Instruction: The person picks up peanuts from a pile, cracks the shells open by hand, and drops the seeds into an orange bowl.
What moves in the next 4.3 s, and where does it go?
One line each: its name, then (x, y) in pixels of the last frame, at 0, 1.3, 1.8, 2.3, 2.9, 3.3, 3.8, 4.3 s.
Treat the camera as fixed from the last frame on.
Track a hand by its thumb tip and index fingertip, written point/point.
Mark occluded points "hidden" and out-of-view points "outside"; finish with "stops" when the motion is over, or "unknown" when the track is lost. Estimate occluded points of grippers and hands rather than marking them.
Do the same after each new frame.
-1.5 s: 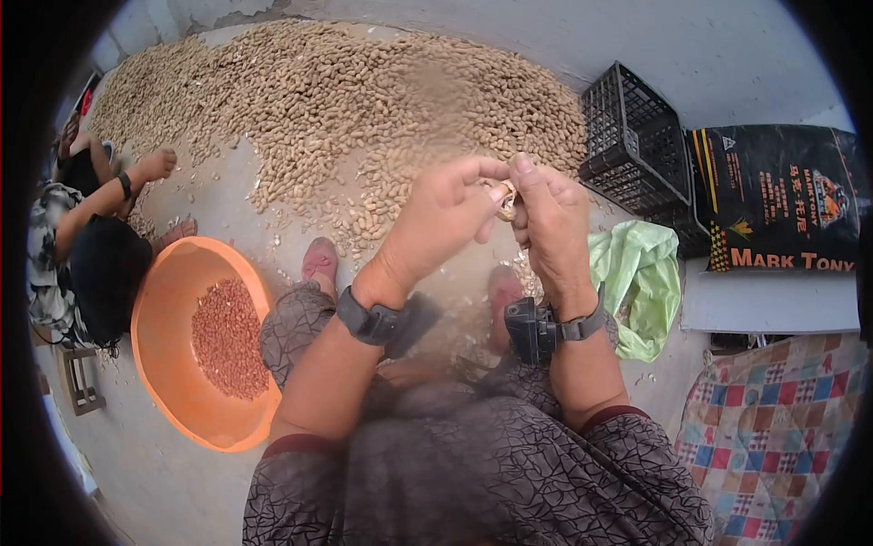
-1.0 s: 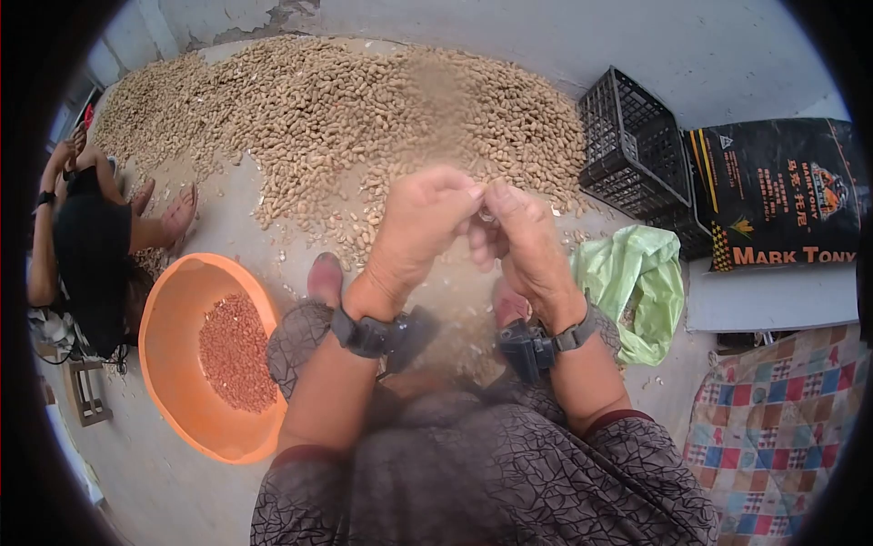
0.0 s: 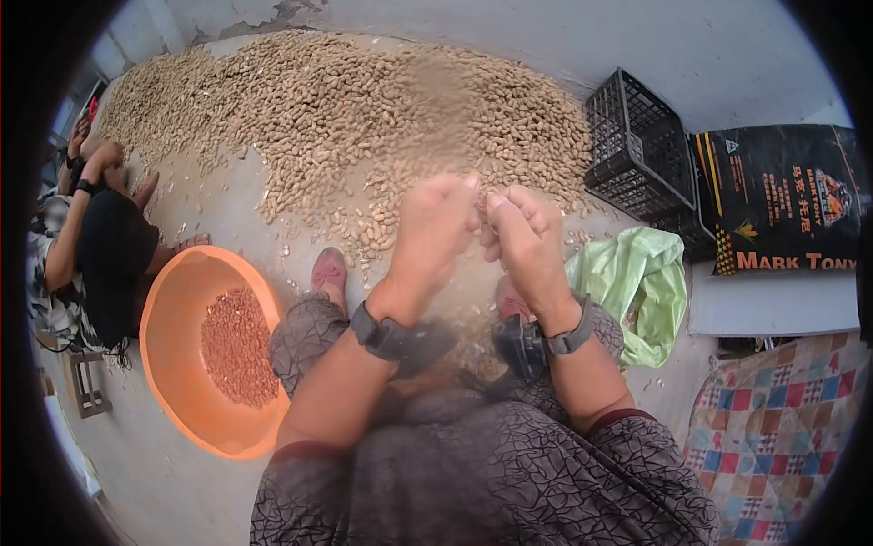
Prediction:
peanut in shell: (482, 202) (500, 204) (501, 200) (526, 210) (508, 217) (512, 213) (514, 212) (489, 209)
left hand: (470, 179)/(473, 195) (488, 203)/(503, 207) (489, 206)/(511, 201) (478, 212)/(492, 230) (527, 233)/(541, 218) (514, 228)/(521, 218) (503, 205)/(521, 194) (482, 193)/(490, 201)
right hand: (494, 202)/(491, 225) (501, 227)/(505, 234) (510, 205)/(504, 230) (542, 188)/(534, 209) (515, 192)/(500, 208) (525, 204)/(510, 212) (526, 203)/(508, 199) (501, 212)/(491, 214)

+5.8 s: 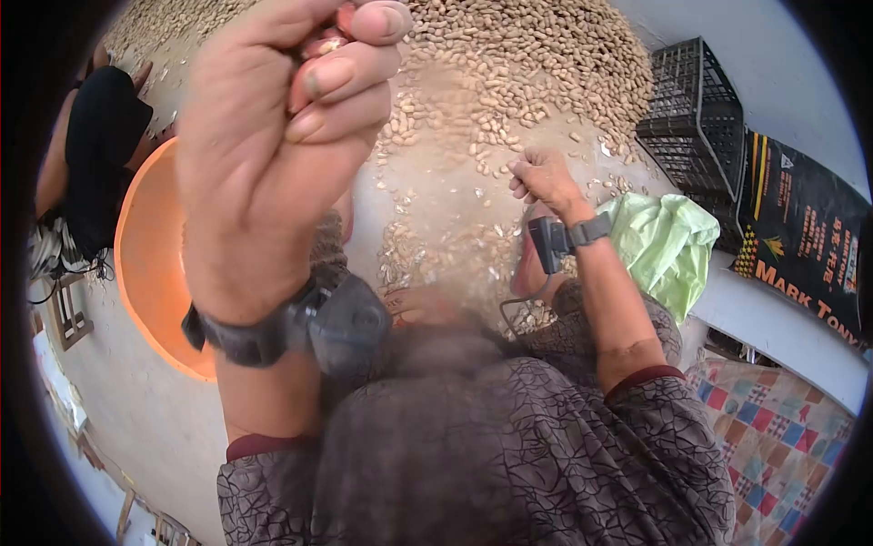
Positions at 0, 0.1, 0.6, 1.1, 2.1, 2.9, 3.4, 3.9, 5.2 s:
handful of red peanut seeds: (325, 48) (302, 42) hidden hidden hidden hidden (443, 71) hidden hidden
peanut in shell: hidden hidden hidden hidden hidden hidden hidden (670, 66) (716, 140)
peanut in shell: hidden hidden hidden hidden hidden hidden hidden (701, 90) (730, 173)
left hand: outside outside (271, 3)/(266, 18) outside/(341, 8) (323, 4)/(352, 23) outside/(391, 12) (466, 5)/(503, 23) (592, 48)/(608, 66) (718, 124)/(721, 140)
right hand: (511, 162)/(513, 173) (490, 166)/(492, 174) (456, 161)/(457, 153) (457, 163)/(462, 156) (508, 147)/(509, 154) (500, 162)/(501, 164) (540, 88)/(525, 74) (643, 51)/(657, 44) (702, 146)/(716, 119)

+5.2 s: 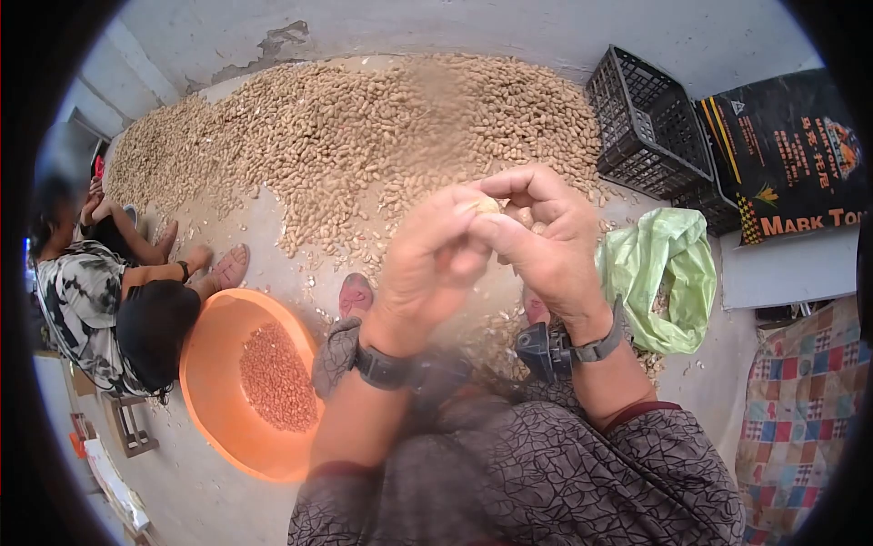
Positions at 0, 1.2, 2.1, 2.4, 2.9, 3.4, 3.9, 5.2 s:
peanut in shell: (487, 207) (500, 184) (481, 195) (501, 201) hidden hidden hidden hidden
left hand: (466, 204)/(490, 205) (472, 198)/(487, 181) (468, 191)/(490, 173) (493, 206)/(518, 193) (475, 193)/(515, 200) (486, 188)/(514, 189) (512, 208)/(515, 196) (478, 195)/(495, 186)
right hand: (481, 218)/(489, 189) (516, 185)/(508, 177) (489, 208)/(496, 183) (485, 212)/(484, 188) (495, 200)/(476, 189) (479, 199)/(466, 187) (501, 198)/(483, 195) (493, 200)/(491, 214)

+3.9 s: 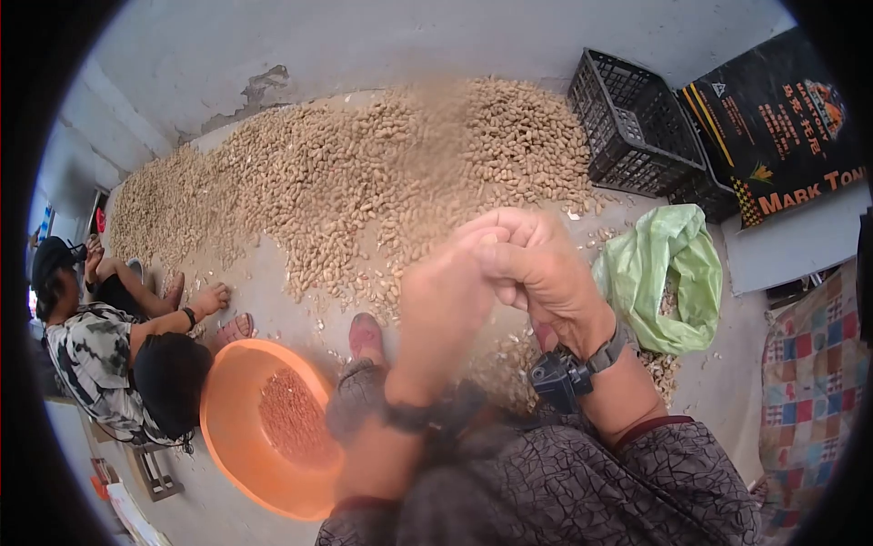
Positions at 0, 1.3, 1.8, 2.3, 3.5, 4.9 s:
peanut in shell: hidden hidden hidden (511, 257) (512, 286) (474, 260)
left hand: (489, 254)/(495, 237) (456, 242)/(472, 230) (445, 230)/(458, 207) (457, 247)/(475, 264) (474, 273)/(492, 261) (453, 252)/(473, 251)
right hand: (475, 247)/(460, 243) (470, 247)/(470, 261) (475, 242)/(466, 239) (475, 255)/(479, 253) (497, 226)/(476, 268) (482, 241)/(481, 236)

